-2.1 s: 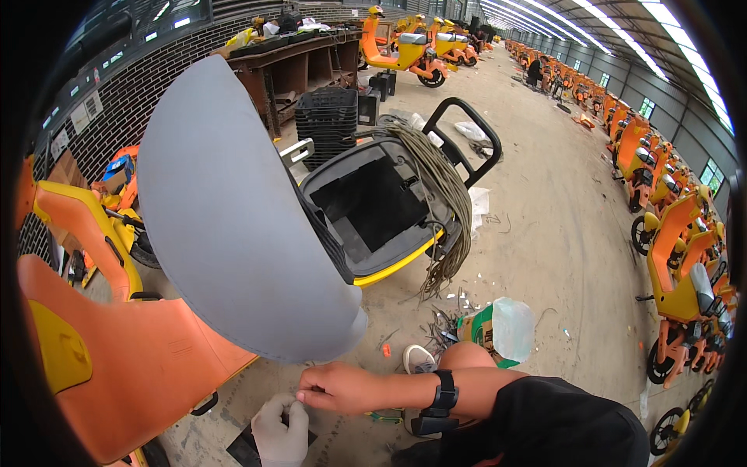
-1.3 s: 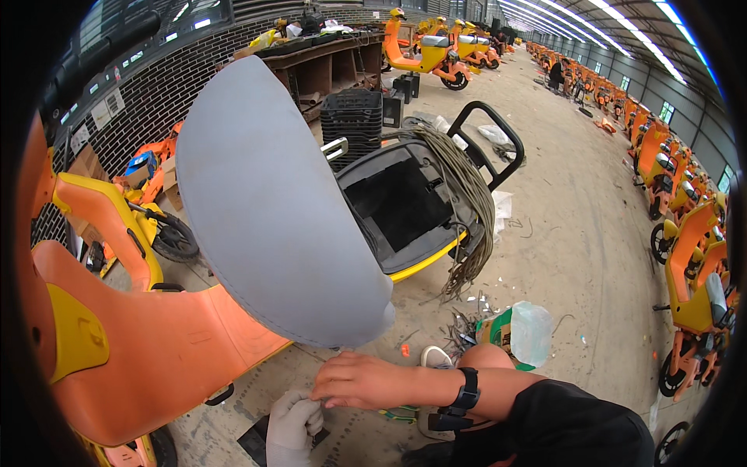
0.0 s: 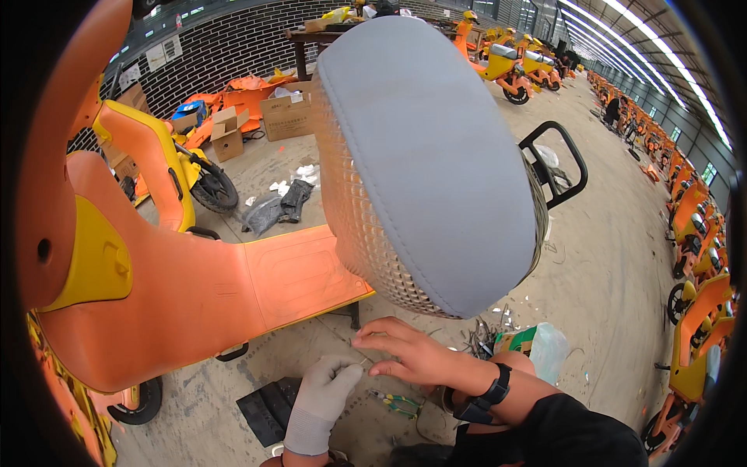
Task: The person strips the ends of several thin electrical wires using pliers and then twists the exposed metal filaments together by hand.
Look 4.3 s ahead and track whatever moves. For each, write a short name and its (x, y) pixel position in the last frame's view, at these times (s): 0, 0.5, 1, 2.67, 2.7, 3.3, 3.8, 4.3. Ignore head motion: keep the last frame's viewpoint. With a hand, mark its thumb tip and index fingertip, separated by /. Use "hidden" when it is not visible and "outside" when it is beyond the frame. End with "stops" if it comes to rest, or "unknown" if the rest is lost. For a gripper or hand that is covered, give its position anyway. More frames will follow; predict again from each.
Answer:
thin electrical wire: (362, 362) (377, 370) (374, 343) (359, 368) (358, 368) (352, 356) (351, 356) (352, 345)
left hand: (355, 368)/(357, 373) (374, 375)/(377, 378) (374, 365)/(370, 364) (351, 374)/(352, 376) (351, 374)/(353, 376) (350, 369)/(351, 365) (347, 366)/(348, 364) (340, 362)/(338, 357)
right hand: (370, 370)/(361, 346) (381, 372)/(383, 364) (381, 341)/(392, 350) (366, 368)/(368, 363) (367, 367)/(368, 363) (352, 350)/(357, 366) (353, 349)/(364, 363) (364, 338)/(374, 356)

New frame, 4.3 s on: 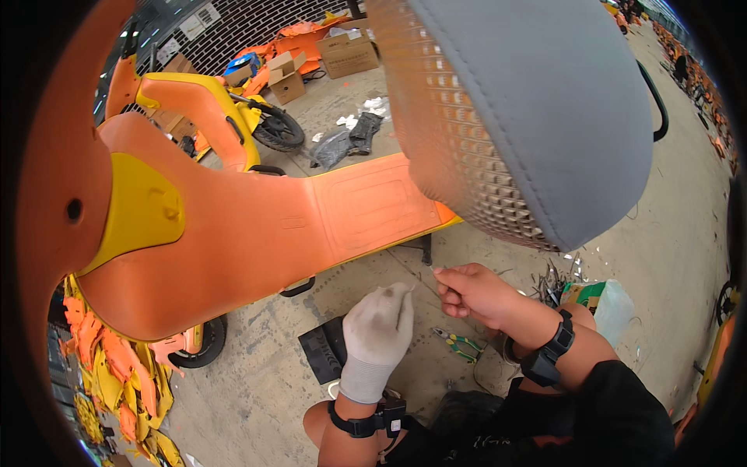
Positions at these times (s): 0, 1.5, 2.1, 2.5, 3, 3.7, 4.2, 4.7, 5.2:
green and yellow pliers: (458, 343) (458, 343) (458, 343) (458, 343) (458, 343) (458, 343) (462, 342) (447, 333) (401, 300)
thin electrical wire: (421, 279) (426, 289) (424, 286) (426, 294) (409, 294) (374, 317) (375, 315) (355, 305) (307, 269)
left hand: (406, 296)/(405, 291) (414, 299)/(423, 298) (399, 285)/(419, 294) (406, 289)/(432, 303) (402, 306)/(415, 315) (369, 330)/(385, 331) (366, 332)/(383, 328) (344, 328)/(360, 329) (294, 275)/(307, 270)
right hand: (434, 272)/(443, 292) (444, 269)/(442, 272) (451, 255)/(449, 261) (461, 239)/(458, 248) (458, 247)/(449, 246) (499, 340)/(500, 336) (456, 359)/(466, 346) (443, 339)/(448, 341) (409, 331)/(412, 320)

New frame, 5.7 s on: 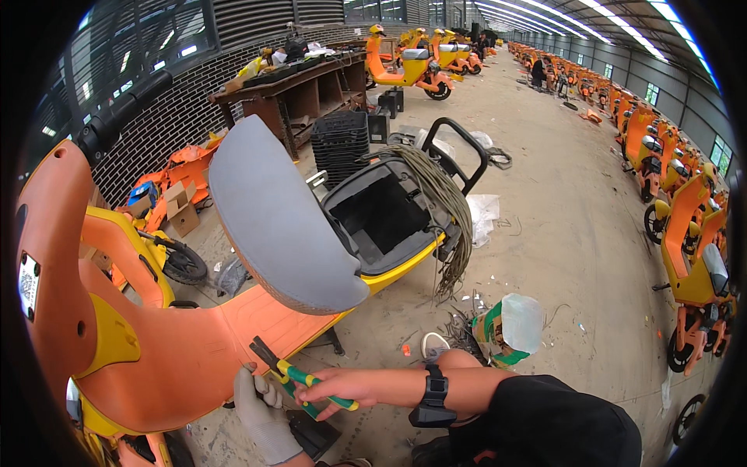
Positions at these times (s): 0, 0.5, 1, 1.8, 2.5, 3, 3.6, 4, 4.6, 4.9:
green and yellow pliers: (292, 376) (317, 373) (324, 370) (327, 372) (323, 375) (329, 374) (335, 379) stops
thin electrical wire: (252, 363) (276, 341) (284, 343) (292, 350) (295, 355) (303, 358) (307, 355) stops
left hand: (244, 371)/(252, 368) (269, 346)/(278, 347) (276, 348)/(286, 352) (283, 354)/(295, 366) (287, 366)/(294, 378) (292, 368)/(299, 378) (295, 370)/(302, 380) (298, 370)/(307, 379) (302, 373)/(313, 382) (294, 378)/(303, 379)
right hand: (301, 397)/(297, 399) (333, 402)/(320, 402) (346, 400)/(329, 399) (358, 399)/(337, 397) (357, 400)/(331, 397) (367, 405)/(352, 407) (370, 409)/(357, 412) (372, 408)/(361, 404) stops

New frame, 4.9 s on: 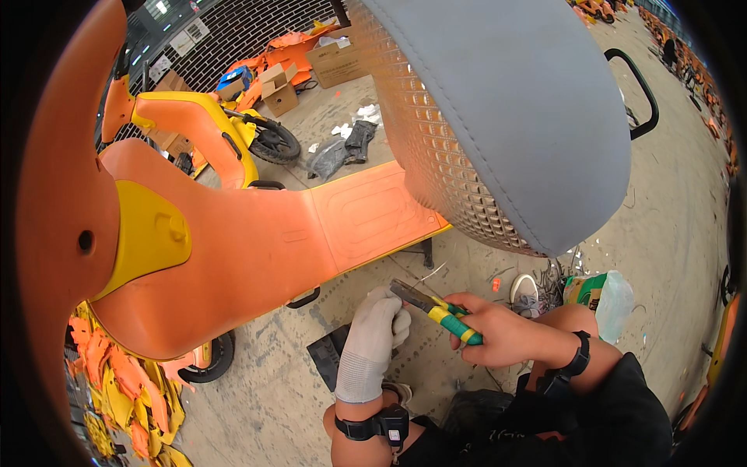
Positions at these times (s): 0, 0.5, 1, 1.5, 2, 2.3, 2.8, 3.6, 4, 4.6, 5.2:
green and yellow pliers: (439, 313) (424, 322) (423, 315) (424, 315) (426, 315) (425, 314) (426, 314) (440, 313) stops
thin electrical wire: (421, 280) (396, 297) (409, 283) (411, 281) (407, 288) (406, 285) (402, 279) (404, 300) (405, 298) stops
left hand: (392, 301)/(402, 303) (381, 305)/(385, 306) (379, 298)/(369, 277) (384, 301)/(376, 274) (387, 303)/(381, 275) (386, 305)/(381, 277) (390, 303)/(396, 308) stops
right hand: (469, 353)/(458, 345) (456, 361)/(439, 353) (448, 358)/(436, 349) (453, 356)/(441, 348) (454, 355)/(444, 345) (453, 355)/(442, 345) (452, 355)/(441, 348) (470, 358)/(444, 356) (473, 356)/(450, 362) (465, 355)/(453, 355) (479, 356)/(460, 362)

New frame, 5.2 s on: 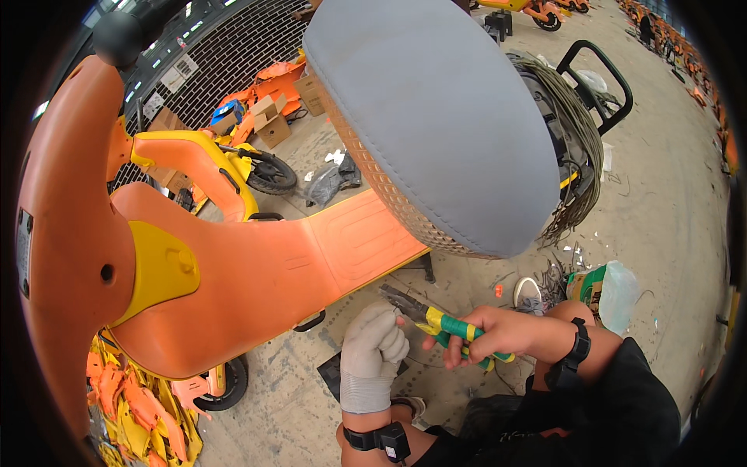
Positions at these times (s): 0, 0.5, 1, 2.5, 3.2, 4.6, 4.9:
green and yellow pliers: (437, 323) (440, 300) (476, 324) (470, 372) stops
thin electrical wire: (398, 308) (389, 294) hidden (411, 323) (432, 325) (434, 324) (422, 323)
left hand: (389, 314)/(394, 320) (383, 305)/(390, 309) (358, 298)/(366, 301) (402, 326)/(404, 321) (425, 335)/(429, 340) (394, 316)/(422, 344) (381, 317)/(406, 348)
right hand: (474, 360)/(457, 367) (466, 344)/(445, 343) (476, 338)/(480, 339) (413, 361)/(407, 339) (444, 327)/(437, 321) (447, 329)/(447, 324) (445, 329)/(440, 328)

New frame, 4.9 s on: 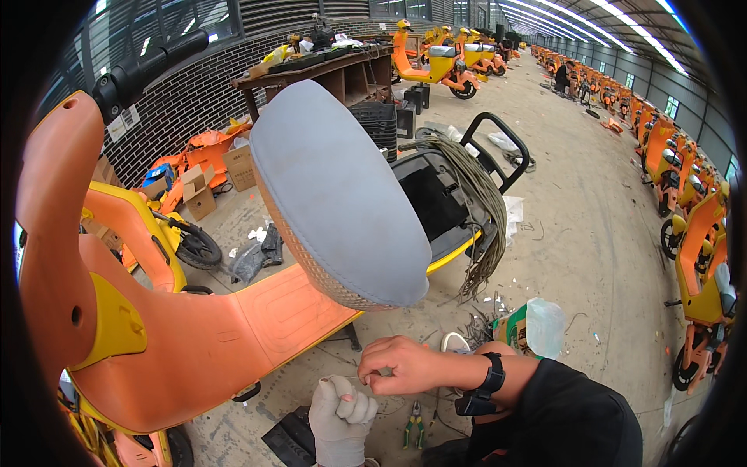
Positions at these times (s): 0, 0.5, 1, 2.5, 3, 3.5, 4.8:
thin electrical wire: (353, 377) (336, 378) (332, 378) (331, 370) (329, 362) (322, 359) (332, 371)
left hand: (314, 376)/(342, 400) (296, 378)/(325, 400) (287, 376)/(316, 400) (292, 370)/(319, 394) (292, 360)/(318, 381) (286, 359)/(311, 376) (288, 355)/(310, 370)
right hand: (374, 380)/(370, 380) (373, 382)/(369, 382) (375, 382)/(370, 382) (362, 379)/(354, 388) (372, 367)/(358, 373) (368, 365)/(352, 363) (373, 394)/(372, 385)

